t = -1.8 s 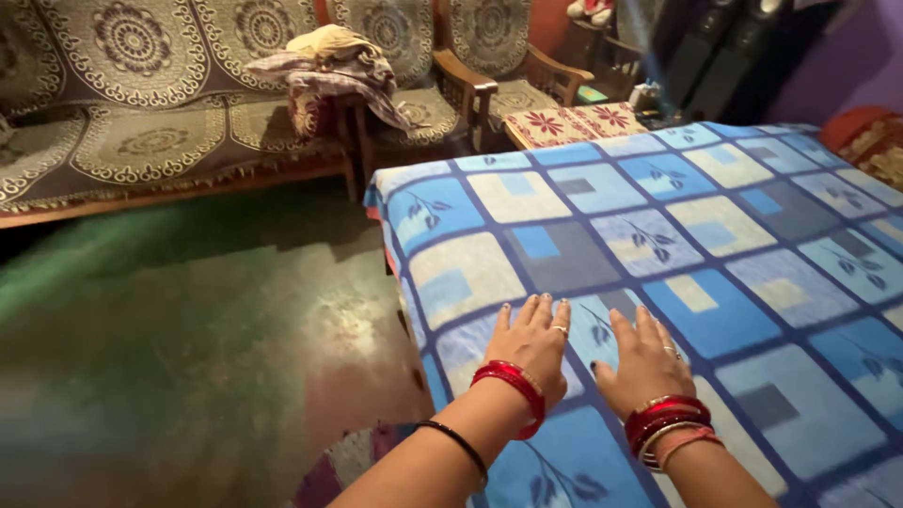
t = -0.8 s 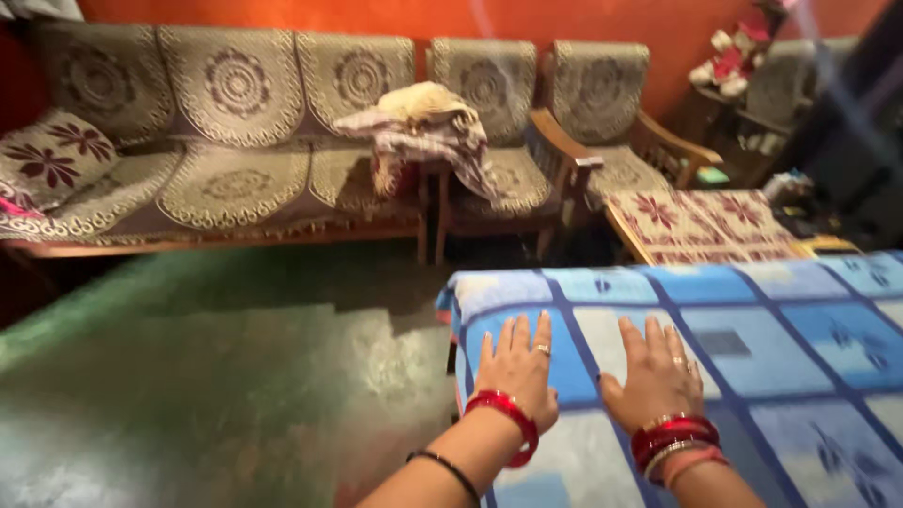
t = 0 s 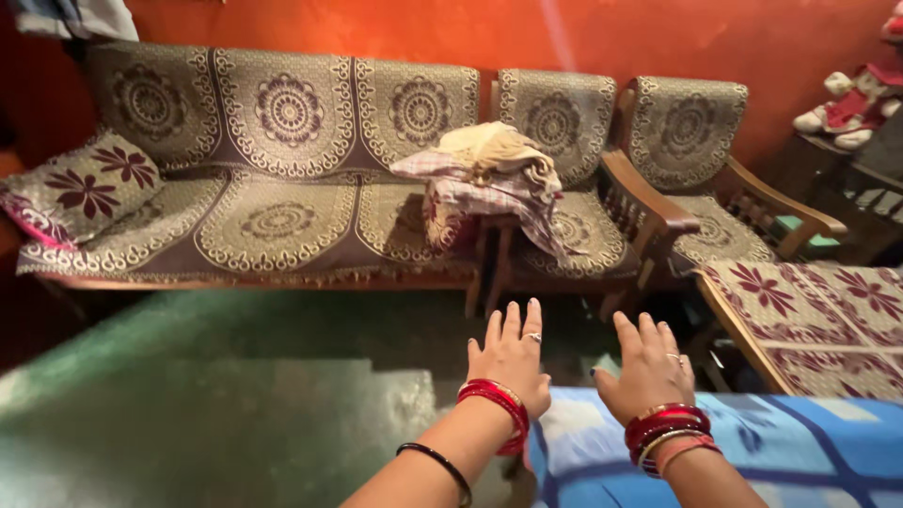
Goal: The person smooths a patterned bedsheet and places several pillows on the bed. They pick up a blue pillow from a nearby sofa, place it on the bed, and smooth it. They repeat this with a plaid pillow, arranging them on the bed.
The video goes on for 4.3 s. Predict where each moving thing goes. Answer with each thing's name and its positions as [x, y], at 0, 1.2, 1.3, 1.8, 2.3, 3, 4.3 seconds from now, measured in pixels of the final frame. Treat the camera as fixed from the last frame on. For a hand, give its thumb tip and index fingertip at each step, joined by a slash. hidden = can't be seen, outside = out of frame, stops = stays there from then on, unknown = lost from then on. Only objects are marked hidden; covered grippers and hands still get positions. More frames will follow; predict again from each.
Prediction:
cream and beige fringed shawl: [492, 151] [492, 151] [492, 151] [492, 151] [492, 151] [492, 151] [509, 132]
left hand: [547, 384]/[532, 300] [493, 165]/[483, 125] [486, 154]/[477, 116] [458, 111]/[454, 83] [464, 109]/[469, 89] [488, 120]/[501, 96] [498, 110]/[503, 94]
right hand: [600, 373]/[623, 313] [540, 168]/[545, 136] [531, 156]/[539, 124] [494, 118]/[505, 93] [489, 124]/[506, 105] [495, 122]/[515, 92] [506, 99]/[516, 90]

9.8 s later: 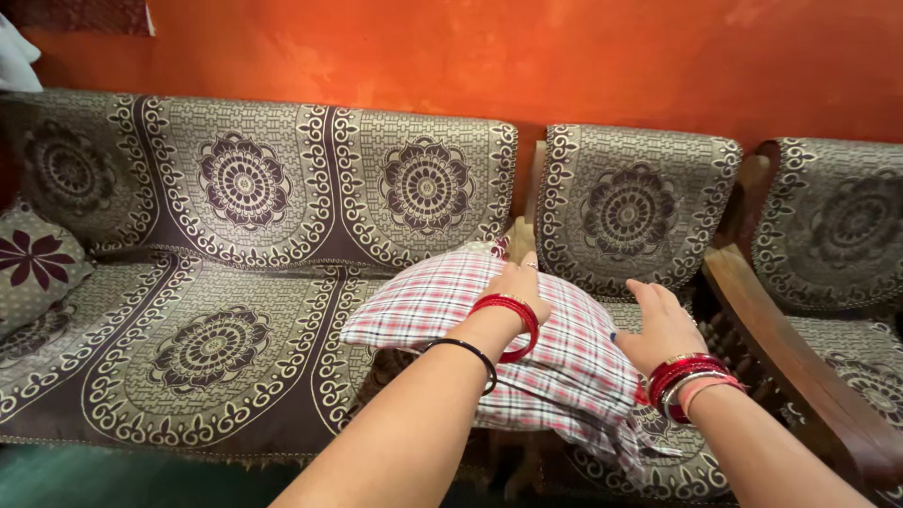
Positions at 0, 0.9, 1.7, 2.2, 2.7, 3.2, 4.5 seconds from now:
red and white plaid pillow: [473, 313] [473, 313] [525, 266] [526, 247] [530, 232] outside hidden
left hand: [540, 308]/[528, 262] [531, 247]/[537, 235] [564, 251]/[555, 251] [572, 213]/[561, 216] [581, 186]/[577, 189] outside/[871, 338] unknown
right hand: [622, 335]/[637, 282] [532, 276]/[551, 258] [527, 278]/[551, 255] [550, 252]/[584, 221] [573, 236]/[607, 199] outside unknown

